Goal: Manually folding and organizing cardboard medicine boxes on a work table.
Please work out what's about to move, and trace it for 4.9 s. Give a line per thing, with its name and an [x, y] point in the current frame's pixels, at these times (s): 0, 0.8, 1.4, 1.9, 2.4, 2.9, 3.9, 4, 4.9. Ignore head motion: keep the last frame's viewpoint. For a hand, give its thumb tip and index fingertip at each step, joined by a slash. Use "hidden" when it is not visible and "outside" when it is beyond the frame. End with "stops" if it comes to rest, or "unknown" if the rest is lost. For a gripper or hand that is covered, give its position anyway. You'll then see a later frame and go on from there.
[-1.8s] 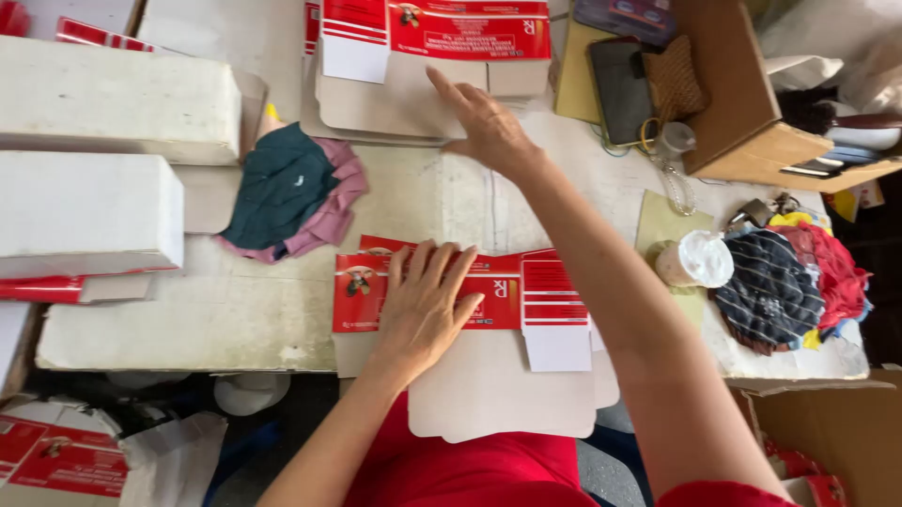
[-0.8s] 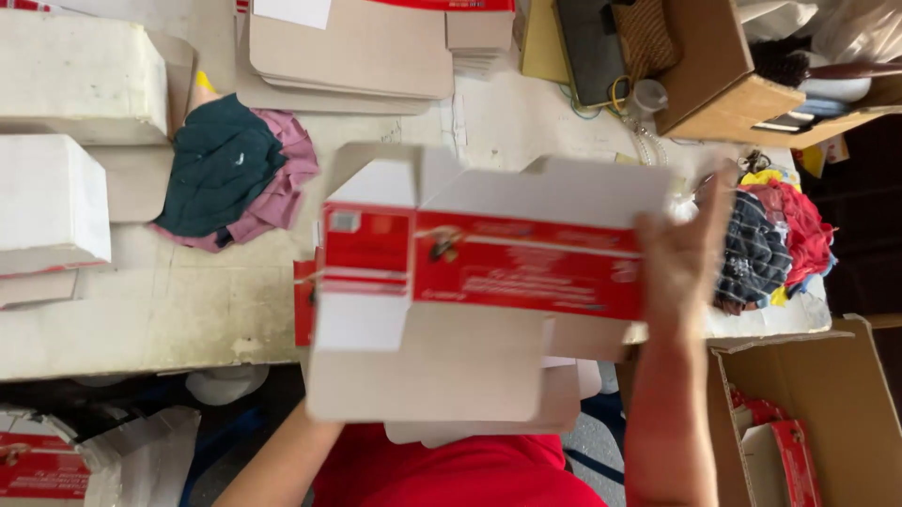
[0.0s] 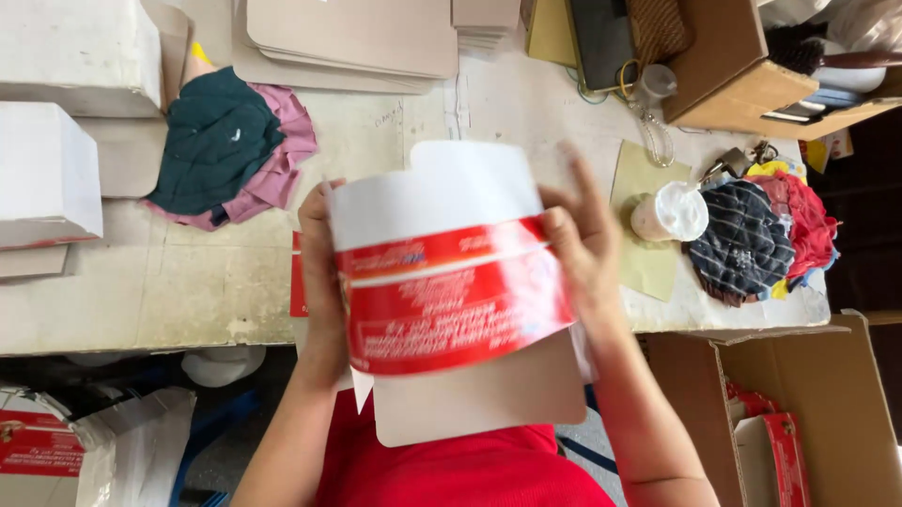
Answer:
red and white medicine carton: [454, 296] [431, 294] [454, 296] [460, 299] [449, 300] [452, 294] [425, 302] [439, 305] [471, 321]
left hand: [299, 226]/[343, 195] [328, 251]/[294, 181] [399, 307]/[318, 242] [407, 306]/[316, 246] [404, 302]/[346, 236] [407, 301]/[348, 231] [408, 296]/[382, 245] [416, 264]/[440, 197] [486, 310]/[466, 316]
right hand: [549, 211]/[577, 149] [500, 267]/[558, 193] [537, 239]/[590, 181] [544, 232]/[572, 173] [699, 255]/[680, 210] [597, 214]/[584, 206] [514, 236]/[513, 195] [529, 256]/[581, 196] [444, 256]/[400, 147]

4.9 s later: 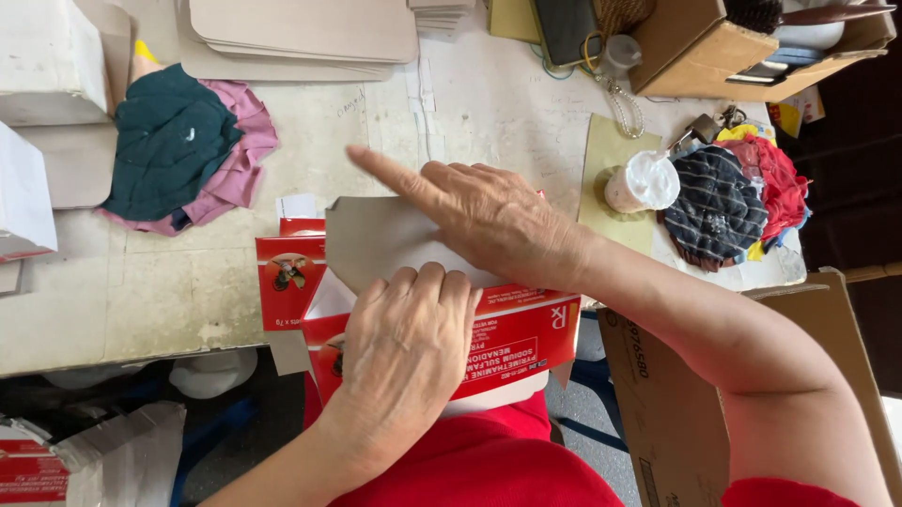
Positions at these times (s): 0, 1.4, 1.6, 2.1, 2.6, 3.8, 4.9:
red and white medicine carton: [458, 310] [469, 307] [474, 322] [442, 323] [424, 288] [270, 296] [270, 296]
red and white medicine carton: [303, 24] [303, 24] [303, 24] [303, 24] [303, 24] [412, 268] [442, 296]
left hand: [472, 298]/[452, 305] [488, 287]/[470, 301] [503, 285]/[474, 286] [454, 275]/[433, 283] [444, 239]/[421, 173] [399, 263]/[388, 250] [278, 238]/[328, 210]
right hand: [426, 245]/[369, 134] [440, 252]/[367, 153] [458, 255]/[381, 166] [525, 211]/[513, 163] [465, 177]/[477, 108] [541, 211]/[610, 135] [515, 211]/[559, 155]

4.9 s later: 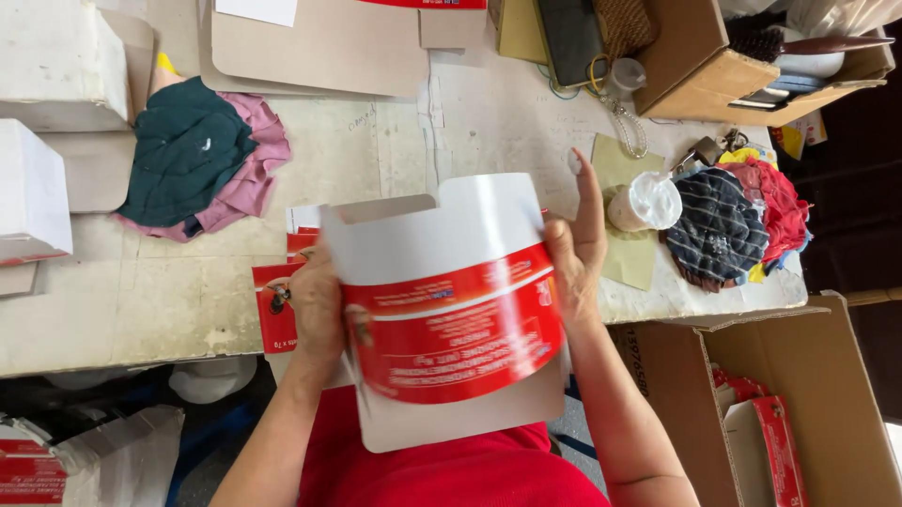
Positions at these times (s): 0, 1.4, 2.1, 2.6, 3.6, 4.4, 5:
red and white medicine carton: [451, 310] [449, 294] [449, 292] [439, 302] [464, 329] [503, 341] [441, 320]
left hand: [297, 252]/[343, 225] [401, 302]/[336, 243] [394, 306]/[340, 244] [396, 304]/[334, 281] [468, 243]/[467, 211] [533, 310]/[503, 305] [419, 276]/[410, 271]
right hand: [523, 227]/[566, 175] [680, 249]/[668, 199] [599, 213]/[560, 198] [391, 261]/[334, 225] [523, 341]/[551, 217] [494, 287]/[433, 191] [535, 239]/[555, 187]

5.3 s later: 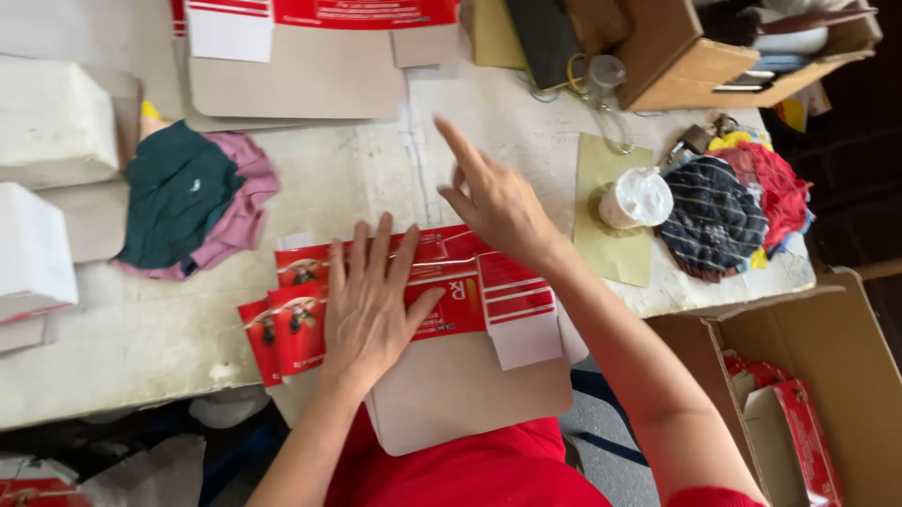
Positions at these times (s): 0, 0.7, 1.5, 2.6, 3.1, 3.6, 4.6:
red and white medicine carton: [430, 324] [261, 336] stops
red and white medicine carton: [310, 35] [340, 159] [502, 294] [437, 313] [437, 307] [434, 313] [428, 316]
left hand: [438, 291]/[407, 230] [438, 287]/[409, 226] [326, 266]/[295, 215] [335, 286]/[305, 240] [406, 321]/[325, 258] [402, 323]/[324, 265] [397, 327]/[325, 307]
right hand: [445, 197]/[445, 120] [414, 236]/[338, 174] [691, 220]/[778, 125] [485, 273]/[542, 199] [523, 251]/[565, 188] [611, 241]/[614, 198] [380, 280]/[346, 254]

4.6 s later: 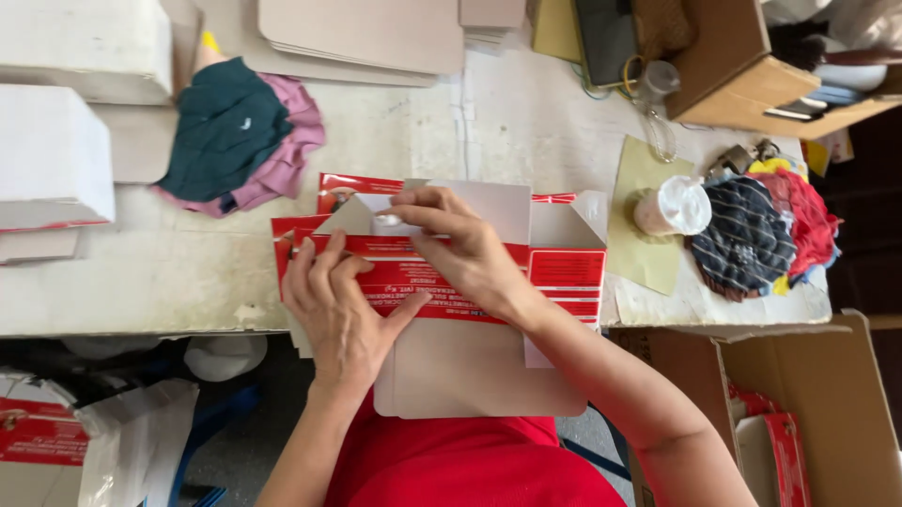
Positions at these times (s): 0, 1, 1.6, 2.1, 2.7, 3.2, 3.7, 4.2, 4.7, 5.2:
red and white medicine carton: [458, 289] [481, 296] [505, 299] [466, 299] [432, 299] stops
red and white medicine carton: [366, 31] [366, 31] [366, 31] [366, 31] [366, 31] [386, 60] hidden hidden hidden hidden
red and white medicine carton: hidden hidden hidden hidden hidden outside outside outside [394, 156] [440, 253]
left hand: [424, 296]/[360, 265] [451, 240]/[464, 205] [513, 319]/[484, 323] [406, 268]/[400, 267] [462, 258]/[430, 187] [460, 257]/[428, 188] [460, 257]/[428, 188] [462, 246]/[427, 180] [452, 239]/[422, 174] [380, 225]/[367, 174]
right hand: [420, 245]/[392, 214] [523, 323]/[597, 177] [470, 228]/[410, 166] [552, 236]/[577, 174] [407, 95]/outside [472, 105]/[426, 57] unknown

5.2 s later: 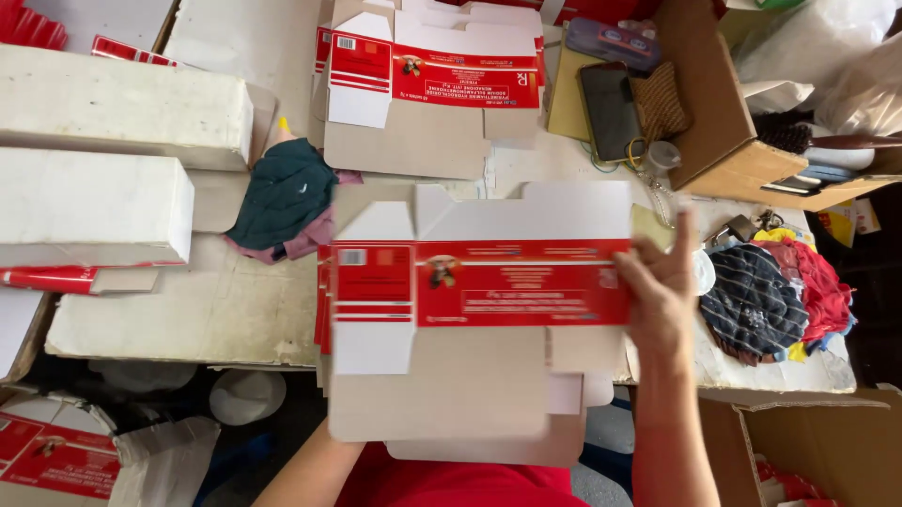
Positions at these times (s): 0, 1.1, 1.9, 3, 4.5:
red and white medicine carton: [472, 303] [470, 349] [481, 343] [472, 339] [505, 365]
left hand: [423, 276]/[414, 233] [342, 293]/[373, 250] [438, 363]/[387, 291] [439, 355]/[384, 313] [530, 367]/[504, 375]
right hand: [634, 258]/[692, 201] [543, 322]/[618, 261] [550, 315]/[620, 257] [511, 292]/[481, 257] [489, 316]/[459, 224]

